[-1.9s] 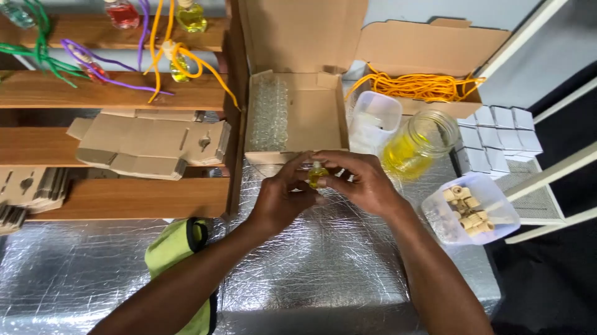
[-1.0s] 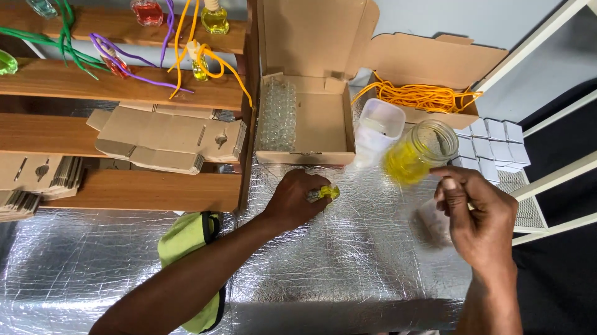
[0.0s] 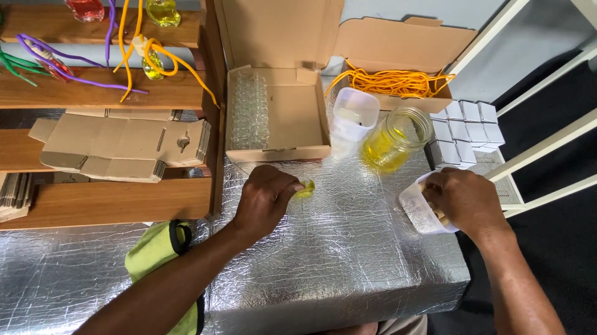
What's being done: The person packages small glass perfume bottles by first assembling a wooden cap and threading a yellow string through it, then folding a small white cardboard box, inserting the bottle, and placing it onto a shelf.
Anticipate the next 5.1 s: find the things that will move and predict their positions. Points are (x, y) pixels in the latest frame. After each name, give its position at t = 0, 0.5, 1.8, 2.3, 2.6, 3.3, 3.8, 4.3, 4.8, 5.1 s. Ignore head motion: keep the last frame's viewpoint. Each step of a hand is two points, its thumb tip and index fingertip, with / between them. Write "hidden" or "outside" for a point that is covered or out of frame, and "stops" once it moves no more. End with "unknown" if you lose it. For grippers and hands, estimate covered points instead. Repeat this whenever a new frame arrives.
wooden cap: hidden hidden (405, 215) (338, 217) (353, 210) (343, 207) hidden hidden hidden hidden
wooden cap: hidden hidden hidden hidden hidden hidden hidden hidden (408, 216) (340, 225)
left hand: (299, 185)/(299, 185) (304, 192)/(308, 184) (315, 210)/(319, 199) (327, 235)/(332, 209) (323, 225)/(331, 206) (317, 215)/(325, 207) (318, 219)/(326, 208) (319, 219)/(327, 209) (320, 225)/(331, 214) (329, 244)/(342, 211)
right hand: (426, 187)/(429, 188) (436, 195)/(423, 184) (411, 218)/(397, 209) (340, 228)/(335, 210) (356, 222)/(358, 204) (343, 210)/(341, 203) (463, 203)/(456, 193) (407, 205)/(401, 199) (406, 226)/(402, 206) (343, 236)/(340, 222)

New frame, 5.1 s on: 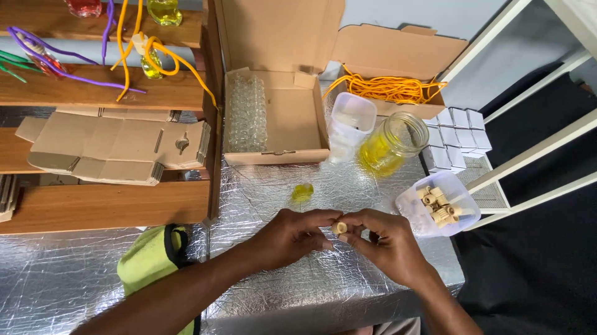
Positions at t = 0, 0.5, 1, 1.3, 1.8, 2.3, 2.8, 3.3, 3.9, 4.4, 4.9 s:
wooden cap: (340, 228) (330, 229) (329, 238) (330, 246) (331, 248) (329, 249) (314, 207) (311, 200) (308, 203) (302, 196) (301, 193)
yellow string: hidden hidden hidden hidden hidden (418, 2) (368, 165) (375, 277) (355, 248) (349, 251) (347, 251)
left hand: (329, 247)/(342, 214) (326, 233)/(337, 216) (326, 244)/(332, 236) (327, 250)/(338, 244) (328, 254)/(338, 247) (327, 255)/(337, 247) (314, 213)/(325, 198) (306, 200)/(318, 190) (304, 194)/(314, 194) (296, 184)/(307, 189) (294, 182)/(306, 186)
right hand: (342, 239)/(339, 225) (334, 236)/(332, 219) (338, 236)/(333, 210) (386, 90)/(374, 84) (363, 84)/(352, 78) (425, 16)/(426, 11) (382, 176)/(369, 168) (328, 212)/(320, 201) (343, 188)/(328, 185) (314, 192)/(305, 184) (317, 193)/(309, 188)

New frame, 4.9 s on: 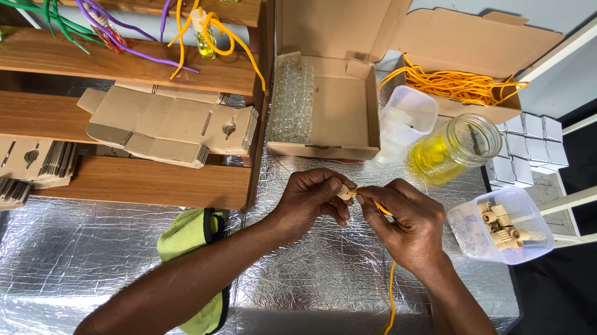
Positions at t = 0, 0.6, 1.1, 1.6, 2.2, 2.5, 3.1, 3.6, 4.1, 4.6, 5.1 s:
wooden cap: (345, 193) (350, 193) (351, 193) (355, 200) (352, 196) (353, 198) (358, 194) (352, 192) (353, 193) stops
yellow string: (393, 265) (389, 269) (390, 263) (385, 264) (380, 265) (382, 263) (382, 259) (377, 259) (376, 259) (373, 256) (370, 254)
left hand: (340, 180)/(351, 186) (353, 202)/(357, 189) (357, 203)/(360, 183) (360, 209)/(357, 192) (356, 207)/(354, 191) (357, 209)/(355, 193) (354, 201)/(359, 182) (354, 204)/(354, 183) (358, 206)/(355, 185) (358, 203)/(356, 183) (353, 201)/(355, 177)
right hand: (364, 196)/(357, 190) (365, 195)/(357, 196) (365, 197)/(358, 193) (369, 194)/(362, 199) (366, 198)/(360, 199) (367, 200)/(360, 203) (368, 192)/(367, 194) (371, 202)/(368, 208) (372, 199)/(369, 206) (366, 197)/(364, 200) (364, 198)/(363, 194)

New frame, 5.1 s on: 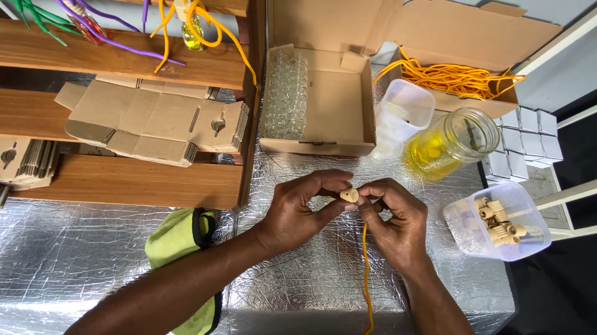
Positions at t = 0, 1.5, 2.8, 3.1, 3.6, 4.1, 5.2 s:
wooden cap: (349, 195) (352, 195) (412, 174) (420, 168) (392, 191) (399, 182) (385, 181)
yellow string: (365, 253) (363, 256) (413, 221) (420, 175) (383, 194) (391, 187) (377, 192)
left hand: (348, 200)/(350, 174) (347, 190)/(351, 185) (342, 206)/(342, 203) (347, 240)/(347, 238) (361, 226)/(362, 189) (357, 231)/(365, 238) (360, 252)/(373, 253)
right hand: (359, 196)/(358, 192) (363, 200)/(361, 191) (411, 174)/(408, 176) (421, 167)/(416, 169) (382, 195)/(385, 189) (395, 186)/(394, 184) (386, 184)/(381, 179)

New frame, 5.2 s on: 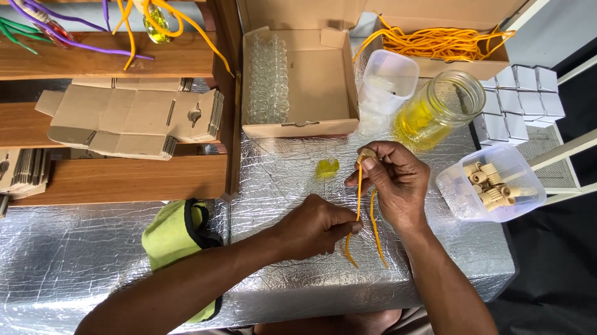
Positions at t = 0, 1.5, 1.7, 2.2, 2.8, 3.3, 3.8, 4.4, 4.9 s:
wooden cap: (367, 155) (312, 155) (296, 144) (291, 135) (300, 145) (285, 151) (312, 237) (304, 230) (301, 226)
yellow string: (361, 167) (338, 164) (339, 154) (347, 141) (348, 150) (337, 165) (343, 227) (333, 225) (336, 211)
left hand: (350, 228)/(364, 228) (317, 161)/(309, 149) (299, 144)/(297, 131) (283, 132)/(297, 128) (288, 134)/(308, 132) (269, 137)/(290, 143) (347, 209)/(349, 177) (335, 187)/(339, 188) (322, 170)/(325, 175)
right hand: (368, 158)/(363, 154) (343, 179)/(327, 166) (362, 168)/(354, 182) (400, 141)/(390, 165) (392, 138)/(385, 163) (381, 154)/(369, 177) (344, 192)/(344, 191) (347, 186)/(341, 184) (360, 167)/(353, 159)

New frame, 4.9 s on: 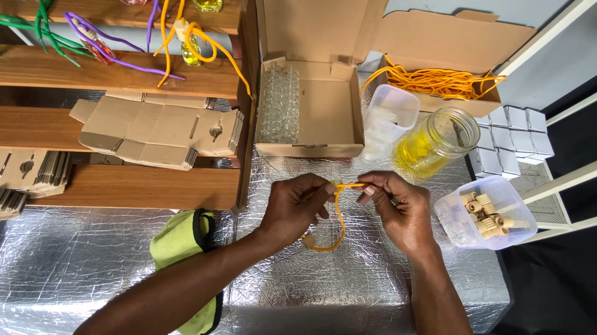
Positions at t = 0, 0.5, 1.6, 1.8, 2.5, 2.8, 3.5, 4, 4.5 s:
yellow string: (342, 228) (346, 228) (344, 234) (343, 237) (345, 236) (346, 237) (336, 237) (334, 239) (343, 243)
left hand: (331, 188)/(333, 194) (338, 200)/(345, 187) (330, 197)/(335, 195) (329, 196)/(334, 194) (338, 201)/(343, 200) (339, 205)/(345, 203) (341, 201)/(345, 197) (340, 203)/(343, 202) (338, 199)/(348, 191)
right hand: (367, 188)/(360, 180) (359, 193)/(350, 194) (355, 198)/(348, 198) (354, 197)/(346, 200) (353, 195)/(345, 183) (353, 194)/(344, 193) (349, 194)/(343, 185) (340, 195)/(337, 190) (339, 204)/(338, 208)

